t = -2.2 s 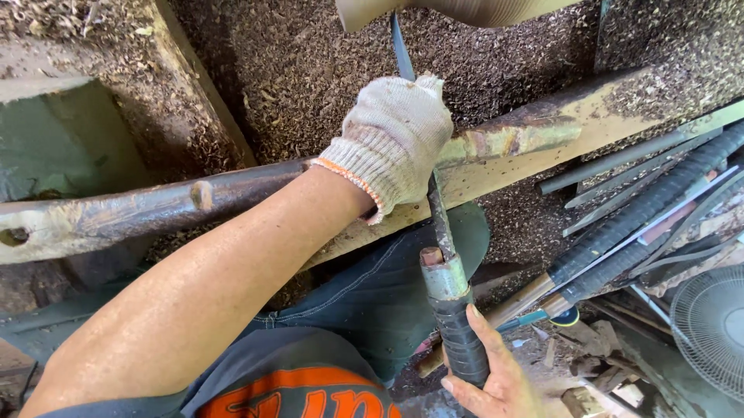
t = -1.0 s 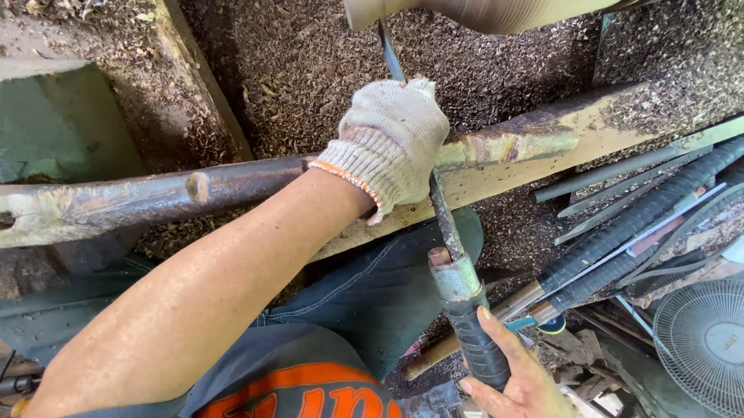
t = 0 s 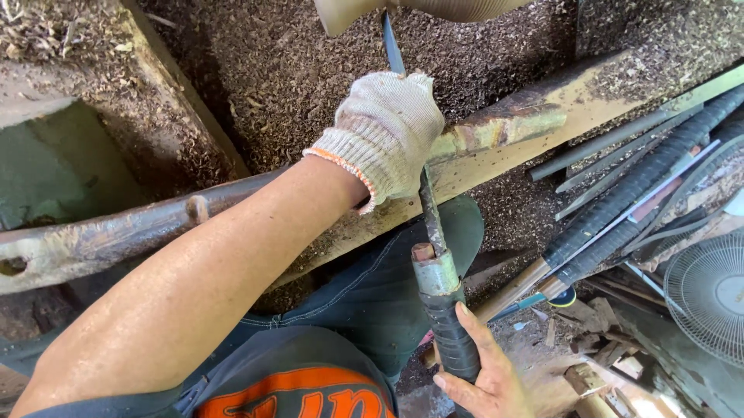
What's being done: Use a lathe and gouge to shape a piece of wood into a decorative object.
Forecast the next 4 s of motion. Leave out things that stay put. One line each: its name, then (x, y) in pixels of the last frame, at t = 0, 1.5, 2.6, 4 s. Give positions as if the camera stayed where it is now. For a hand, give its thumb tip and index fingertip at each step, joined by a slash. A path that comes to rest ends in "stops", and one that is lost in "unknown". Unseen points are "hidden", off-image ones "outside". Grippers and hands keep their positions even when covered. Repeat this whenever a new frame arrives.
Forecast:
long turning gouge with black wrapped handle: (432, 223) (456, 206) (449, 212) (430, 230)
left hand: (404, 174)/(406, 136) (416, 165)/(407, 134) (409, 163)/(410, 134) (402, 172)/(420, 134)
right hand: (440, 382)/(460, 311) (505, 356)/(501, 288) (487, 366)/(491, 297) (429, 398)/(465, 308)

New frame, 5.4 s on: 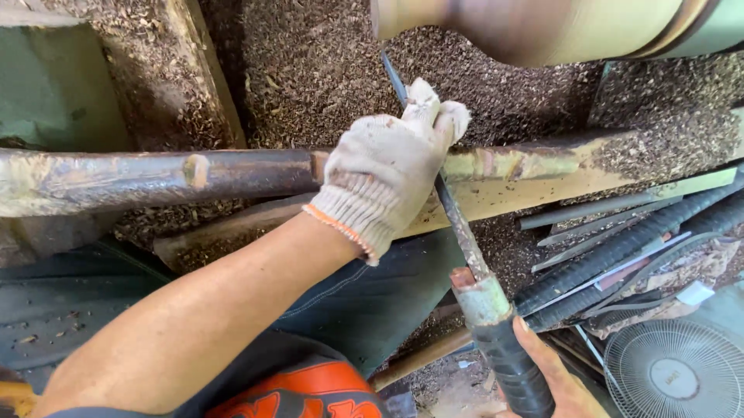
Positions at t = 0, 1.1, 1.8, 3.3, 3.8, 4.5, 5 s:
long turning gouge with black wrapped handle: (465, 242) (463, 242) (443, 246) (458, 242) (446, 245) (423, 252) (436, 255)
left hand: (430, 143)/(446, 118) (433, 140)/(448, 117) (445, 141)/(451, 122) (431, 139)/(439, 122) (444, 136)/(438, 123) (437, 151)/(435, 133) (447, 139)/(432, 127)
right hand: (501, 413)/(523, 329) (486, 412)/(507, 337) (443, 413)/(472, 337) (483, 408)/(503, 332) (459, 410)/(477, 344) outside/(445, 348) outside/(466, 360)

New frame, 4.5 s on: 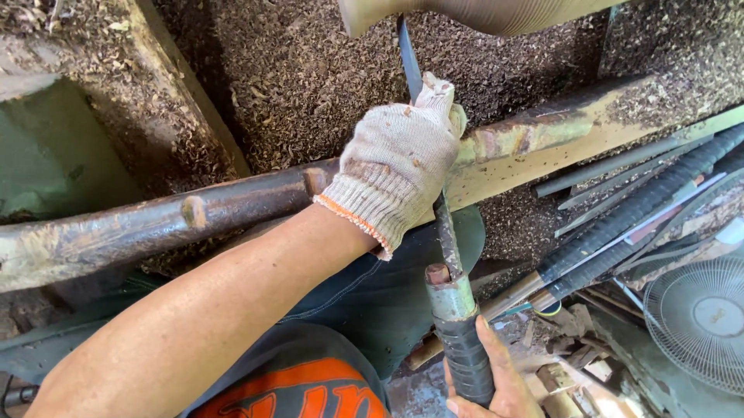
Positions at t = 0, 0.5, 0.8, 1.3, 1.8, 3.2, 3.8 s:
long turning gouge with black wrapped handle: (448, 236) (460, 236) (477, 228) (483, 222) (482, 223) (460, 231) (450, 240)
left hand: (447, 133)/(441, 115) (454, 120)/(437, 109) (434, 139)/(427, 118) (432, 140)/(430, 120) (432, 144)/(429, 120) (435, 134)/(432, 108) (441, 128)/(435, 112)
right hand: (451, 404)/(484, 323) (485, 403)/(506, 331) (535, 391)/(543, 315) (542, 377)/(546, 295) (535, 375)/(540, 299) (477, 390)/(500, 316) (450, 405)/(483, 324)

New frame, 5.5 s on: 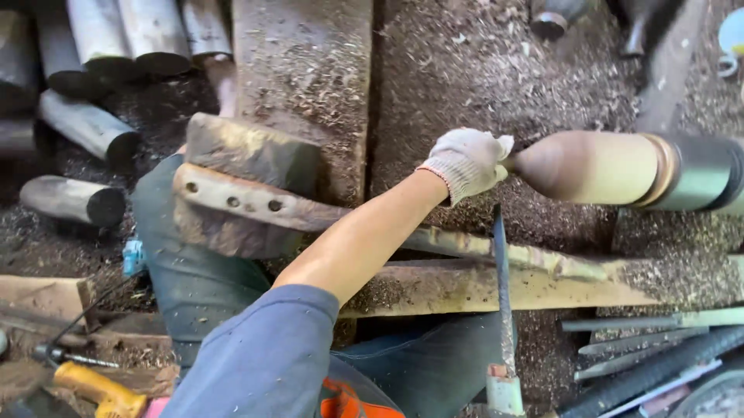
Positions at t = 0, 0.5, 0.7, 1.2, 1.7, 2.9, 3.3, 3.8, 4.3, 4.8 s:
long turning gouge with black wrapped handle: hidden hidden hidden (521, 336) (520, 329) (517, 330) (521, 319) (520, 328) (516, 327) (512, 325)
left hand: (502, 172)/(498, 153) (476, 161)/(498, 138) (491, 195)/(523, 178) (502, 242)/(522, 225) (488, 236)/(495, 223) (491, 233)/(497, 222) (490, 234)/(494, 221) (488, 236)/(496, 217) (488, 238)/(499, 219) (489, 236)/(500, 224)

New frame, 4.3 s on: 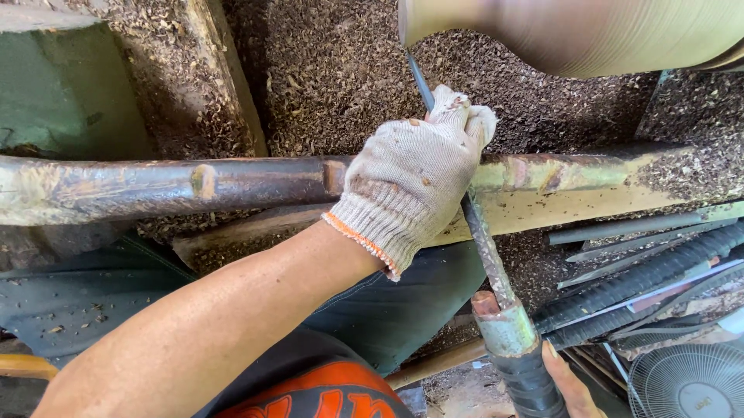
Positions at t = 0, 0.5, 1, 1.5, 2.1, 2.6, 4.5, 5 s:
long turning gouge with black wrapped handle: (489, 260) (484, 265) (473, 268) (459, 273) (436, 279) (426, 285) hidden (465, 259)
left hand: (453, 154)/(474, 118) (456, 151)/(475, 129) (460, 148)/(472, 133) (454, 159)/(472, 136) (459, 164)/(469, 141) (467, 161)/(462, 128) (409, 178)/(442, 135) (422, 170)/(434, 121)
right hand: (554, 358)/(515, 352) (531, 406)/(526, 354) (518, 363)/(482, 375) (494, 364)/(455, 392) outside/(456, 377) outside/(441, 383) unknown

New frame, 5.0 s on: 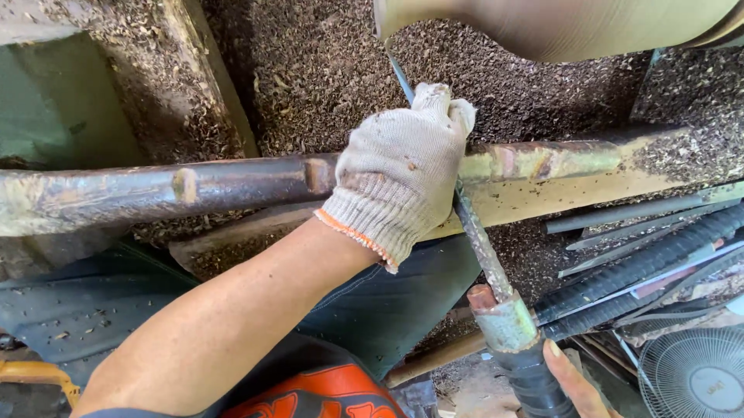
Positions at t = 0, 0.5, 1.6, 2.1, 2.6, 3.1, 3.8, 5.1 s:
long turning gouge with black wrapped handle: (487, 255) (490, 257) (489, 253) (486, 251) (472, 258) (462, 266) (441, 280) (425, 271)
left hand: (440, 171)/(450, 123) (443, 163)/(456, 122) (451, 147)/(460, 122) (447, 156)/(462, 124) (449, 143)/(458, 123) (453, 149)/(456, 135) (462, 154)/(459, 139) (429, 213)/(455, 176)

